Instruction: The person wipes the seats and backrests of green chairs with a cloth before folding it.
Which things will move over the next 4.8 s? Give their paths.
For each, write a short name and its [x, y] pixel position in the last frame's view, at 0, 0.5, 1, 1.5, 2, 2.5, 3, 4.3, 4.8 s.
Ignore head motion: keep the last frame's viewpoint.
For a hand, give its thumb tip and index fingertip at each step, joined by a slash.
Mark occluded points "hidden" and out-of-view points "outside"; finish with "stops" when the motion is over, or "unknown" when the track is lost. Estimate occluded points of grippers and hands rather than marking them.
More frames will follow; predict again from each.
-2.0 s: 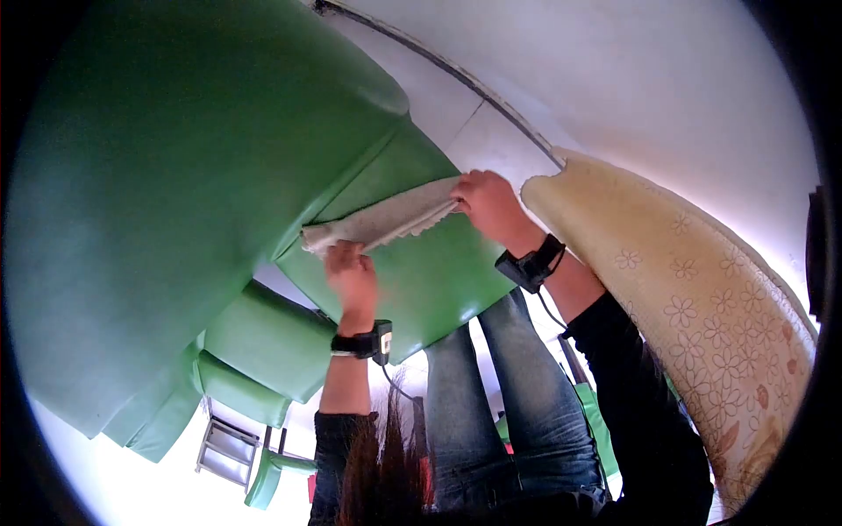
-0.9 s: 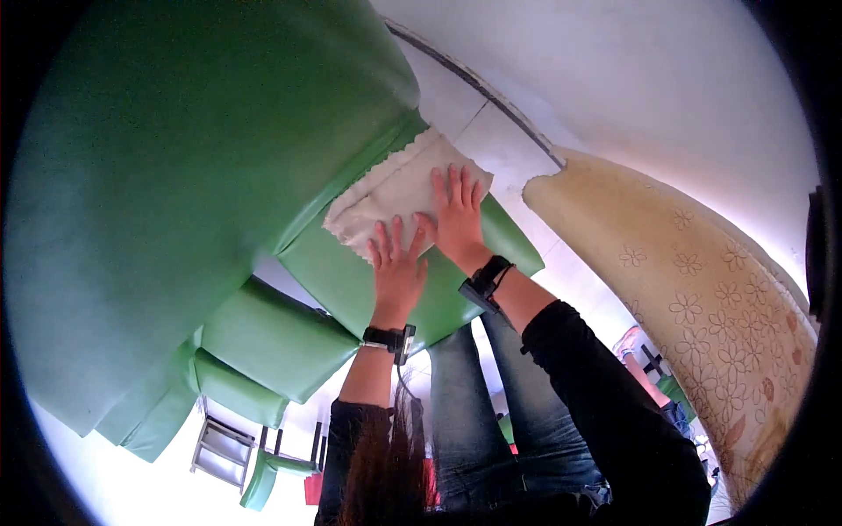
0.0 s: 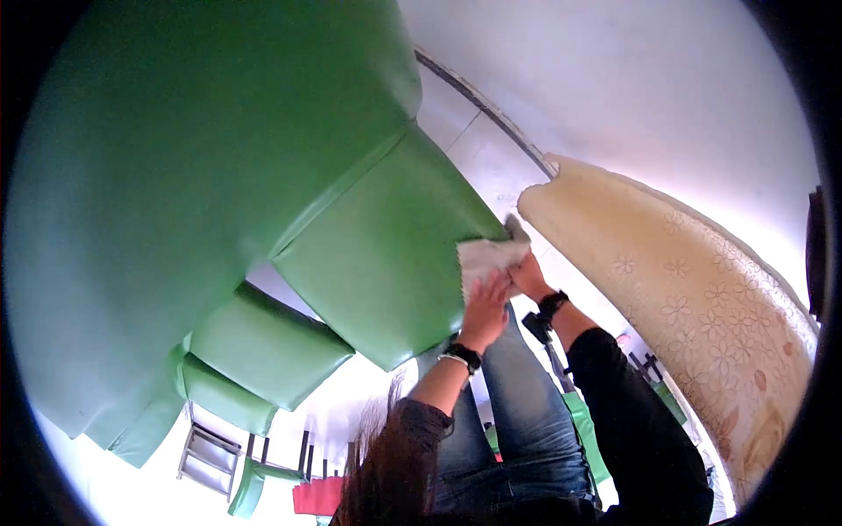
beige cleaning cloth: [491, 260] [430, 248] [353, 269] [349, 310] [319, 278] [322, 272] [313, 277] [299, 243] [303, 239]
green padded chair: [353, 204] [353, 204] [353, 204] [353, 204] [353, 204] [353, 204] [353, 204] [293, 171] [300, 170]
left hand: [506, 315]/[508, 282] [434, 304]/[436, 278] [383, 322]/[367, 297] [384, 328]/[343, 318] [341, 293]/[294, 288] [342, 286]/[295, 282] [334, 296]/[300, 299] [319, 263]/[294, 277] [325, 259]/[303, 274]
right hand: [504, 261]/[511, 231] [449, 257]/[454, 215] [383, 302]/[355, 279] [392, 321]/[362, 302] [355, 262]/[332, 249] [356, 258]/[338, 239] [419, 135]/[449, 107] [377, 142]/[424, 101] [396, 157]/[425, 110]

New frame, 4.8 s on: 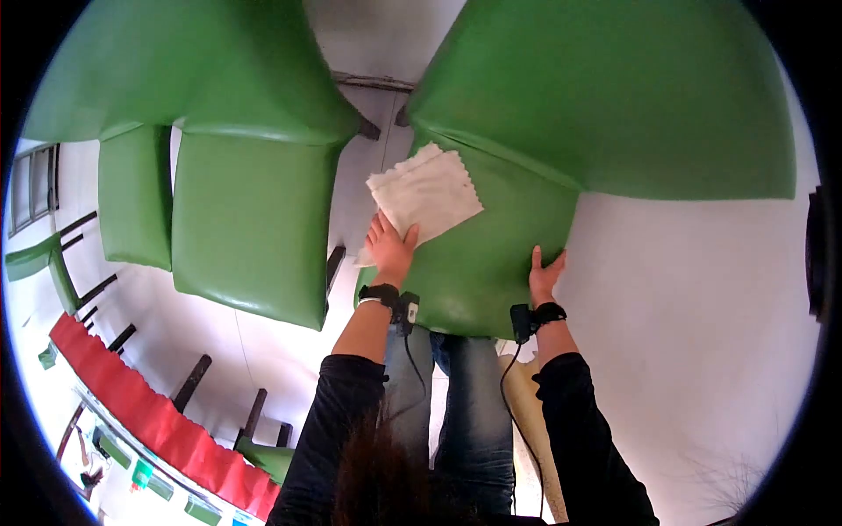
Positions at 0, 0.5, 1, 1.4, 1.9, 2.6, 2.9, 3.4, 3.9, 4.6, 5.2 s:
beige cleaning cloth: [424, 196] [427, 207] [464, 264] [455, 291] [450, 281] [476, 150] [472, 164] [484, 223] [526, 268] [537, 246] [478, 201]
green padded chair: [500, 174] [509, 129] stops
left hand: [417, 228]/[379, 209] [425, 245]/[411, 219] [455, 305]/[451, 281] [438, 329]/[440, 305] [423, 309]/[437, 283] [441, 191]/[455, 163] [438, 209]/[448, 180] [439, 266]/[458, 236] [486, 301]/[507, 276] [512, 275]/[534, 250] [425, 240]/[449, 218]
right hand: [534, 246]/[568, 246] [529, 247]/[561, 238] [477, 293]/[488, 270] [464, 321]/[474, 302] [461, 318]/[475, 298] [465, 178]/[486, 157] [459, 197]/[484, 177] [479, 259]/[503, 239] [520, 294]/[541, 288] [537, 279]/[550, 275] [472, 233]/[500, 213]

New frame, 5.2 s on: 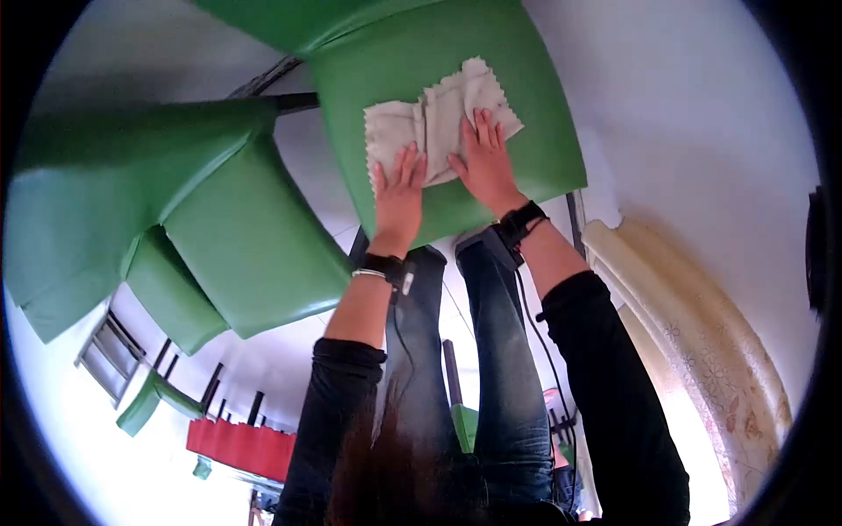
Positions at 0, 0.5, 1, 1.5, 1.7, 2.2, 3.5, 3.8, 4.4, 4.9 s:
beige cleaning cloth: [438, 121] [411, 212] [239, 273] [299, 277] [255, 244] [297, 272] [325, 289] [302, 268] [210, 240] [247, 246]
left hand: [413, 189]/[422, 155] [393, 262]/[395, 238] [256, 305]/[236, 278] [315, 310]/[302, 284] [276, 273]/[257, 249] [320, 304]/[300, 278] [351, 322]/[335, 296] [312, 302]/[310, 280] [226, 279]/[211, 256] [258, 292]/[244, 262]
right hand: [453, 155]/[468, 119] [432, 237]/[430, 208] [282, 288]/[267, 274] [337, 298]/[312, 283] [287, 253]/[264, 243] [318, 290]/[303, 274] [360, 305]/[343, 291] [327, 280]/[320, 271] [236, 245]/[211, 226] [276, 272]/[258, 240]

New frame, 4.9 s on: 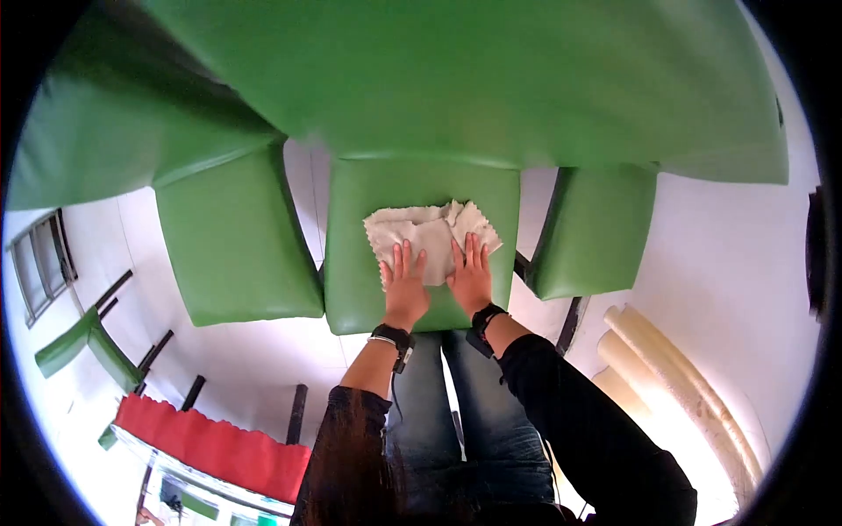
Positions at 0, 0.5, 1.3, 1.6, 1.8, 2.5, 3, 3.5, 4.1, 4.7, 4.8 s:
beige cleaning cloth: [430, 237] [469, 275] [395, 196] [368, 228] [399, 261] [466, 177] [352, 166] [460, 166] [339, 145] [375, 372] [357, 388]
left hand: [420, 286]/[420, 252] [459, 311]/[467, 283] [376, 260]/[380, 222] [366, 289]/[368, 251] [376, 313]/[392, 279] [422, 213]/[440, 174] [333, 216]/[317, 175] [429, 187]/[428, 154] [325, 170]/[314, 147] [354, 386]/[384, 382] [344, 406]/[382, 405]
right hand: [452, 274]/[455, 239] [476, 320]/[484, 291] [415, 220]/[411, 179] [378, 270]/[374, 245] [411, 304]/[407, 269] [475, 206]/[497, 170] [371, 207]/[366, 175] [486, 174]/[502, 157] [338, 179]/[346, 140] [380, 413]/[369, 383] [374, 425]/[360, 396]

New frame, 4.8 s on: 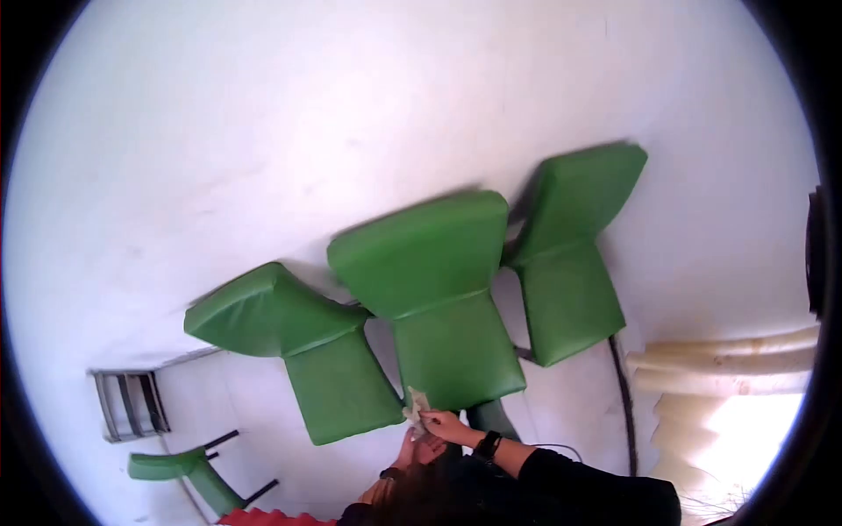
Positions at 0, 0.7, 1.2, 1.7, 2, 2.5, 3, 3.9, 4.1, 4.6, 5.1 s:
beige cleaning cloth: [417, 412] [422, 392] [442, 342] [400, 266] [369, 243] [448, 217] [381, 239] [452, 210] [406, 227] [420, 217] [427, 217]
left hand: [413, 428]/[435, 426] [402, 401]/[414, 394] [411, 349]/[421, 348] [358, 273]/[368, 275] [371, 273]/[357, 252] [462, 234]/[448, 207] [390, 260]/[375, 232] [445, 234]/[447, 204] [398, 251]/[397, 227] [418, 253]/[423, 222] [414, 246]/[416, 215]
right hand: [427, 425]/[418, 413] [431, 407]/[426, 395] [488, 358]/[490, 337] [426, 269]/[425, 257] [388, 251]/[385, 242] [476, 221]/[468, 206] [393, 259]/[385, 228] [477, 210]/[470, 196] [429, 231]/[418, 220] [447, 225]/[438, 215] [450, 222]/[440, 207]

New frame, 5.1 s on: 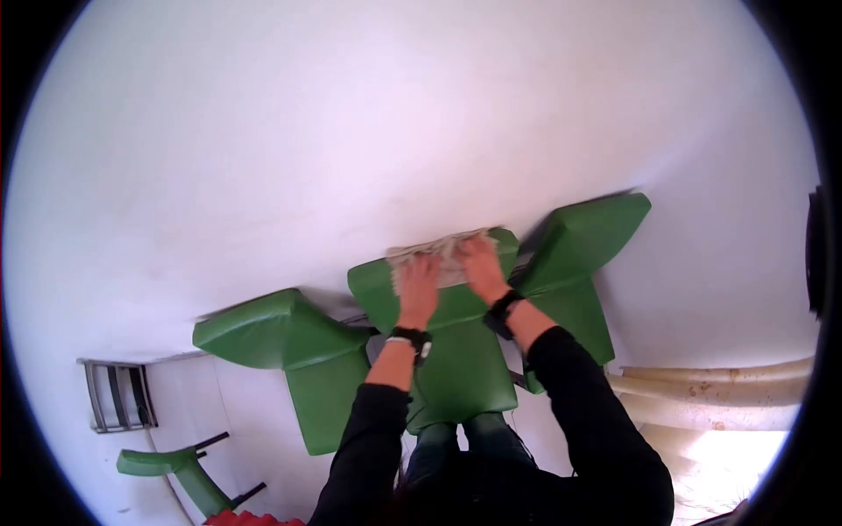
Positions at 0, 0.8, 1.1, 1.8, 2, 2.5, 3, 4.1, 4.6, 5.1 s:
beige cleaning cloth: [443, 258] [406, 268] [408, 262] [471, 248] [470, 249] [391, 273] [388, 272] [464, 248] [440, 257] [396, 267]
left hand: [429, 283]/[434, 255] [394, 275]/[391, 274] [394, 278]/[391, 267] [463, 252]/[459, 236] [466, 255]/[464, 240] [381, 291]/[371, 279] [376, 291]/[369, 282] [455, 256]/[457, 246] [419, 266]/[419, 252] [380, 287]/[373, 263]
right hand: [465, 265]/[457, 250] [427, 273]/[427, 266] [440, 268]/[435, 255] [487, 251]/[488, 247] [490, 250]/[491, 247] [413, 271]/[414, 262] [403, 277]/[404, 273] [491, 250]/[491, 242] [467, 267]/[458, 246] [424, 271]/[413, 252]

